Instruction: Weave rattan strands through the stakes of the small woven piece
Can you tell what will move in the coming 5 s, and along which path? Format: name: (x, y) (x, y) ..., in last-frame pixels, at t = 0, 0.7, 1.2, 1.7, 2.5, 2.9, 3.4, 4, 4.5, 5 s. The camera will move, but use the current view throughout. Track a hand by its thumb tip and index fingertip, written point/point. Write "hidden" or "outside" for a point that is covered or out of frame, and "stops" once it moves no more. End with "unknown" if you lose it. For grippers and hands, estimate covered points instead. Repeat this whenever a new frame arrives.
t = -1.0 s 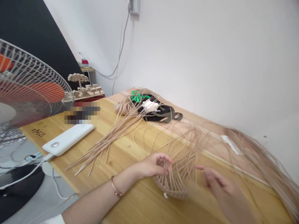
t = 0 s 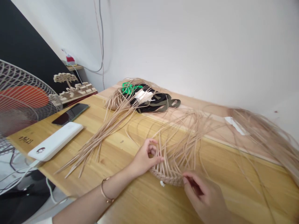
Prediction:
small woven rattan basket with long stakes: (168, 172) (168, 173) (168, 174) (171, 170) (163, 173) (162, 173) (169, 174) (165, 174) (168, 168) (171, 165)
long rattan weaving strand: (178, 174) (175, 175) (179, 171) (168, 181) (164, 170) (163, 171) (174, 180) (187, 162) (180, 161) (180, 147)
left hand: (165, 159)/(156, 145) (165, 160)/(166, 160) (156, 161)/(167, 161) (168, 178)/(166, 177) (146, 156)/(148, 158) (145, 153)/(151, 153) (158, 171)/(166, 171) (150, 151)/(153, 155) (161, 172)/(157, 162) (165, 162)/(161, 153)
right hand: (185, 178)/(183, 179) (181, 181)/(179, 182) (185, 180)/(182, 175) (169, 185)/(167, 190) (177, 179)/(175, 184) (178, 180)/(176, 184) (182, 184)/(181, 192) (196, 176)/(193, 176) (187, 170)/(184, 171) (181, 160)/(176, 164)

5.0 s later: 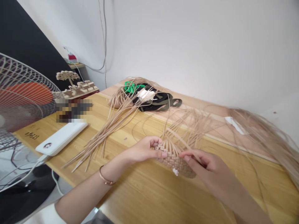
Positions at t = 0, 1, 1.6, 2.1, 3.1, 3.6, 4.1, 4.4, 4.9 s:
small woven rattan basket with long stakes: (176, 160) (175, 159) (171, 161) (170, 162) (169, 163) (169, 165) (168, 167) stops
long rattan weaving strand: (183, 143) (182, 139) (176, 150) (167, 162) (166, 163) (164, 170) (166, 168) (170, 162) (170, 164)
left hand: (170, 157)/(165, 149) (169, 154)/(165, 139) (172, 168)/(172, 163) (170, 170)/(172, 163) (172, 169)/(172, 166) (165, 165)/(173, 169) (168, 160)/(169, 168) (171, 162)/(169, 170) (169, 165)/(170, 168)
right hand: (185, 156)/(180, 160) (179, 151)/(178, 155) (175, 157)/(173, 150) (179, 166)/(173, 172) (175, 167)/(172, 171) (175, 171)/(173, 176) (174, 170)/(172, 175) (178, 165)/(174, 167) (174, 165)/(171, 167)

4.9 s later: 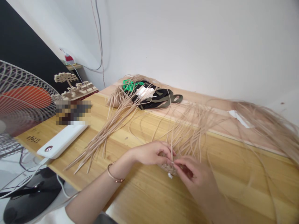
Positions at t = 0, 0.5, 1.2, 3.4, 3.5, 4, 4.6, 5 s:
long rattan weaving strand: (172, 162) (167, 163) (167, 164) (174, 168) (174, 168) (174, 166) (175, 154) (174, 155)
left hand: (171, 163)/(172, 167) (171, 160)/(172, 167) (170, 159)/(171, 167) (173, 173)/(172, 170) stops
right hand: (176, 164)/(174, 165) (177, 167)/(175, 171) (178, 168)/(176, 172) (176, 168)/(176, 173) (176, 168)/(176, 174) (177, 166)/(175, 172) (179, 158)/(172, 149) (178, 159)/(170, 151)

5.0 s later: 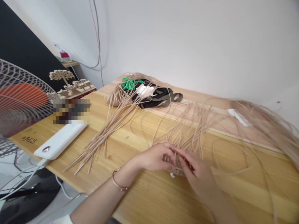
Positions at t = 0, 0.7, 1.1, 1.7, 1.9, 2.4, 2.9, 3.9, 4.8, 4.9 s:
small woven rattan basket with long stakes: (175, 164) (175, 165) (176, 165) (180, 166) (180, 166) (181, 164) (181, 165) (182, 165) (178, 166) (178, 165)
long rattan weaving strand: (177, 154) (178, 164) (178, 165) (192, 166) (190, 168) (168, 180) (165, 172) (171, 171) (178, 171) (178, 171)
right hand: (181, 158)/(172, 150) (180, 166)/(177, 167) (180, 165)/(178, 168) (205, 177)/(199, 169) (196, 176)/(193, 178) (172, 169)/(168, 173) (168, 169)/(165, 177) (177, 174)/(170, 176) (182, 173)/(180, 171) (182, 172)/(178, 172)

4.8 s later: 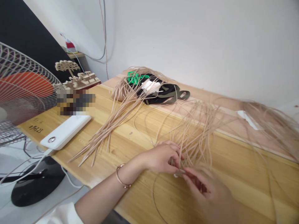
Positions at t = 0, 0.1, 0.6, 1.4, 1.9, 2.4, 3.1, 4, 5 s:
long rattan weaving strand: (182, 172) (183, 171) (182, 171) (183, 155) (196, 156) (186, 167) (183, 171) (183, 170) (193, 163)
right hand: (186, 174)/(184, 172) (187, 173)/(183, 173) (188, 170)/(185, 172) (186, 153)/(181, 150) (203, 157)/(202, 156) (193, 174)/(187, 170) (183, 175)/(183, 172) (183, 174)/(182, 172) (198, 169)/(195, 162)

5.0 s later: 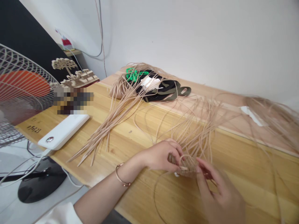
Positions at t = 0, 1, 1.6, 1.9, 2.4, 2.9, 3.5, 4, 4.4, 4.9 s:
long rattan weaving strand: (194, 162) (189, 166) (179, 161) (181, 162) (181, 166) (182, 168) (183, 158) (192, 164) (185, 170) (184, 171)
left hand: (181, 173)/(181, 169) (181, 170)/(181, 170) (179, 170)/(177, 169) (178, 170)/(175, 168) (178, 170)/(178, 170) (181, 177)/(179, 174) (182, 178)/(181, 175) (185, 174)/(182, 169) (185, 174)/(181, 169) (184, 177)/(181, 172)
right hand: (200, 168)/(196, 161) (190, 165)/(190, 165) (182, 161)/(178, 162) (182, 161)/(178, 163) (182, 164)/(179, 161) (183, 169)/(179, 164) (188, 159)/(179, 152) (197, 173)/(193, 164) (187, 175)/(184, 170) (185, 172)/(184, 172)

